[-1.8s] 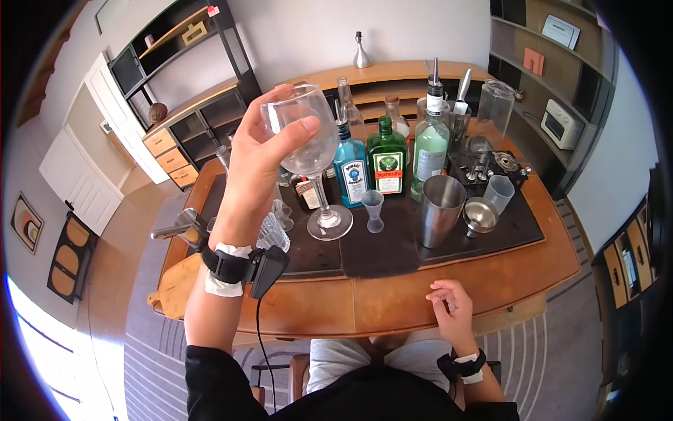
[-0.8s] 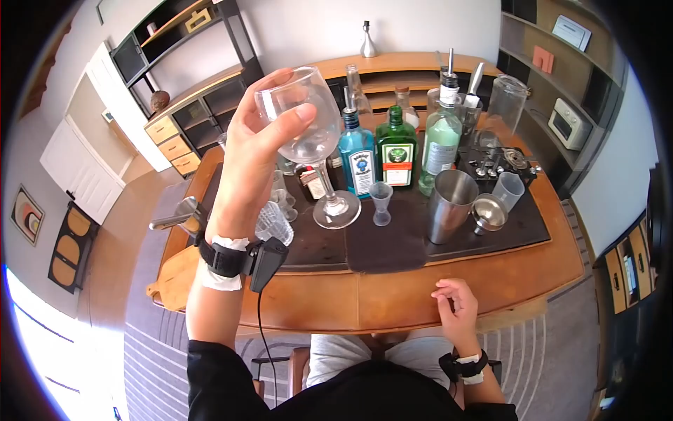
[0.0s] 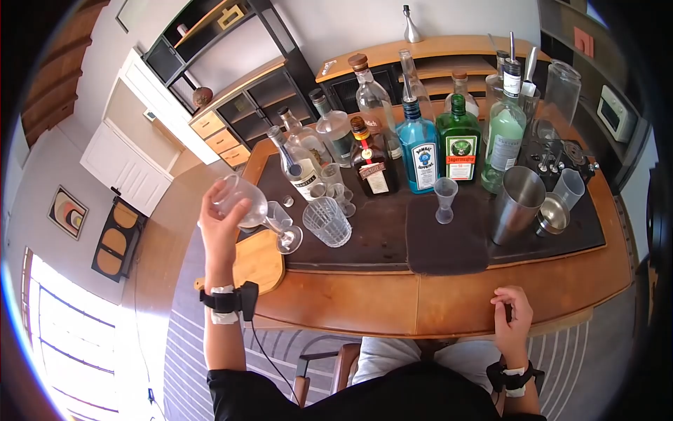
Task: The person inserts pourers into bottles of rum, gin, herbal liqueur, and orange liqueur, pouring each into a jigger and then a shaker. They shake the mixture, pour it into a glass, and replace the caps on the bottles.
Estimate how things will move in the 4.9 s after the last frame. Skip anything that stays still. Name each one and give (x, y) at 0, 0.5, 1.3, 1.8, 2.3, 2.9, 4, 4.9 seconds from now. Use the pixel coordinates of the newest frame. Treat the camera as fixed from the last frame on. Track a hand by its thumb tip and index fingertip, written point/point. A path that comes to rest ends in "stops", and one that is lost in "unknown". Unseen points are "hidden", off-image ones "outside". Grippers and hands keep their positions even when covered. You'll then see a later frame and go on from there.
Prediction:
clear stemmed wine glass: (252, 209) (274, 211) stops
clear plastic jigger: (445, 200) (445, 200) (445, 200) (445, 200) (445, 200) (404, 223) (381, 212) (381, 212)
clear plastic jigger: (334, 181) (334, 181) (334, 181) (334, 181) (334, 181) (334, 181) (328, 176) (375, 130)
left hand: (246, 202)/(226, 181) (278, 205)/(253, 189) (271, 230)/(246, 215) (426, 270)/(425, 252) (453, 212)/(428, 174) (415, 228)/(395, 208) (356, 298)/(343, 279) (357, 298)/(348, 280)
right hand: (502, 303)/(500, 293) (501, 301)/(498, 292) (503, 300)/(507, 282) (508, 213)/(540, 157) (522, 216)/(553, 163) (434, 243)/(445, 198) (334, 170)/(325, 161) (387, 140)/(382, 107)

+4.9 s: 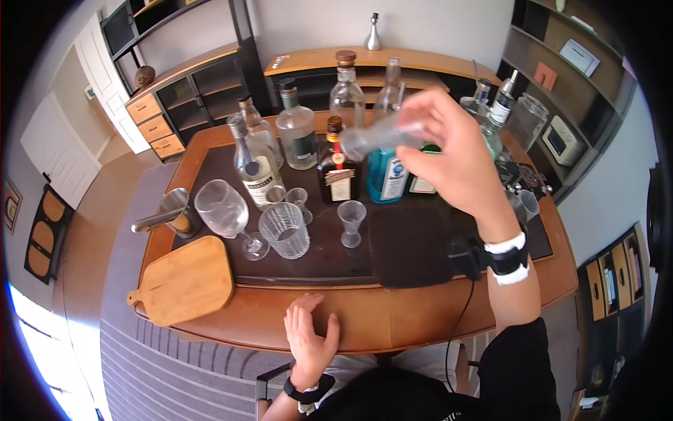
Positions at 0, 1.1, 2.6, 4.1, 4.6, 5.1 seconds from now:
clear plastic jigger: (381, 137) (452, 224) (433, 224) (420, 224) (425, 227) (427, 226)
left hand: (330, 317)/(320, 299) (409, 283)/(395, 238) (423, 230)/(415, 210) (425, 237)/(413, 215) (427, 236)/(418, 216) (427, 238)/(421, 216)
right hand: (401, 151)/(404, 115) (461, 247)/(473, 215) (538, 244)/(558, 224) (540, 222)/(551, 201) (542, 174)/(542, 169) (517, 184)/(516, 180)

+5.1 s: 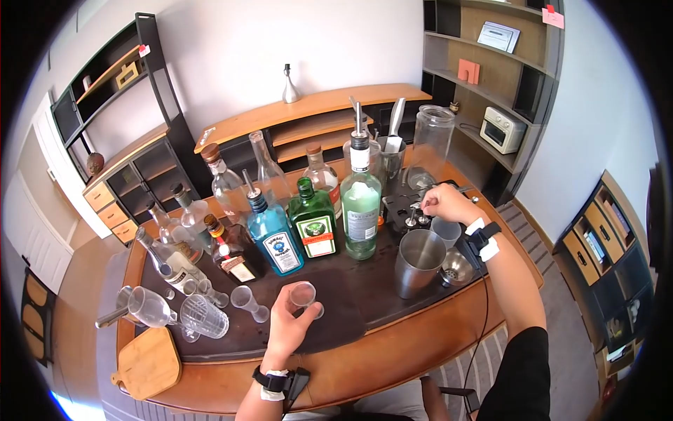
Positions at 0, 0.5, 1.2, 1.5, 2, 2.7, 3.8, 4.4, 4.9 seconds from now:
clear plastic jigger: (305, 299) (305, 299) (306, 298) (305, 298) (303, 298) (301, 314) stops
metal pourer with black stopper: hidden hidden (415, 215) (415, 212) (445, 164) (302, 168) (300, 178) stops
left hand: (317, 306)/(308, 286) (319, 306)/(309, 287) (318, 305)/(309, 287) (318, 306)/(309, 287) (318, 306)/(306, 284) (303, 255)/(281, 220) (310, 193)/(300, 179) (309, 194)/(302, 184) (315, 192)/(303, 182)
right hand: (426, 213)/(425, 209) (424, 208)/(425, 208) (422, 213)/(423, 209) (419, 211)/(420, 210) (453, 149)/(447, 154) (299, 159)/(306, 147) (297, 171)/(301, 165) (299, 175)/(303, 170) (319, 222)/(320, 195)

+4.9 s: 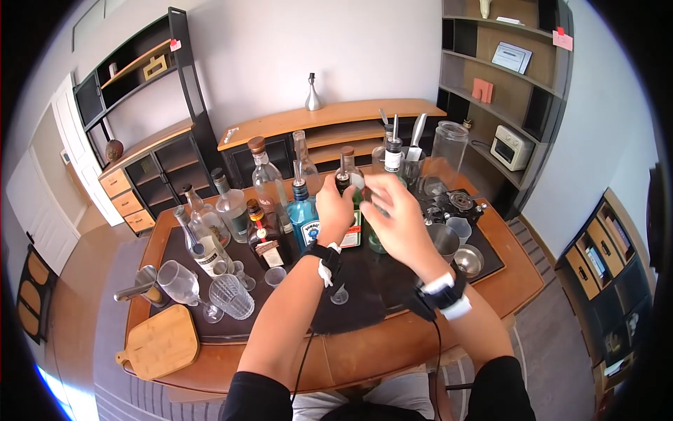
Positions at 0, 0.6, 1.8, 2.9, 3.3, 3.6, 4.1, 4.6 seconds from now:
clear plastic jigger: (339, 292) (339, 292) (339, 292) (339, 292) (339, 292) (339, 292) (336, 282) (347, 304)
metal pourer with black stopper: (343, 174) (343, 174) (393, 138) (300, 147) (309, 218) (362, 229) (408, 273) (407, 288)
green Jägermeister bottle: (350, 218) (353, 214) (383, 258) (377, 236) (399, 251) (423, 259) (450, 285) (465, 289)
left hand: (351, 187)/(340, 178) (356, 180)/(345, 173) (413, 223)/(396, 188) (378, 200)/(342, 181) (395, 248)/(354, 233) (430, 286)/(377, 246) (348, 288)/(340, 270) (349, 318)/(355, 303)
right hand: (363, 206)/(365, 184) (404, 253)/(404, 239) (432, 275)/(390, 240) (415, 300)/(370, 271) (448, 284)/(410, 249) (456, 283)/(428, 257) (471, 297)/(455, 281) (478, 297)/(470, 279)

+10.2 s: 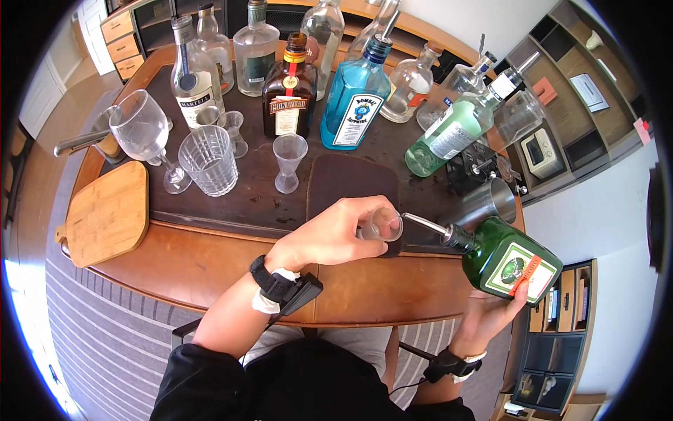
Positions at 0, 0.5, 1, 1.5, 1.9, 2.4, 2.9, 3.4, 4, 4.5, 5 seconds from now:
clear plastic jigger: (383, 226) (383, 225) (382, 223) (382, 213) (363, 199) stops
metal pourer with black stopper: (432, 233) (430, 232) (424, 231) (430, 229) (448, 226) (454, 218) (481, 132) (518, 40) (453, 80) (441, 68) (441, 68)
green Jägermeister bottle: (505, 262) (504, 262) (495, 260) (477, 259) (472, 258) (464, 254) (487, 217) (500, 131) (451, 133) (439, 128) (480, 141)
left hand: (384, 249)/(392, 229) (384, 248)/(393, 227) (385, 246)/(393, 225) (394, 238)/(398, 210) (378, 216)/(375, 189) (418, 288)/(411, 202) (494, 242)/(495, 167) (495, 129)/(494, 76) (424, 141)/(446, 100) (418, 126)/(430, 82) (447, 145)/(455, 107)

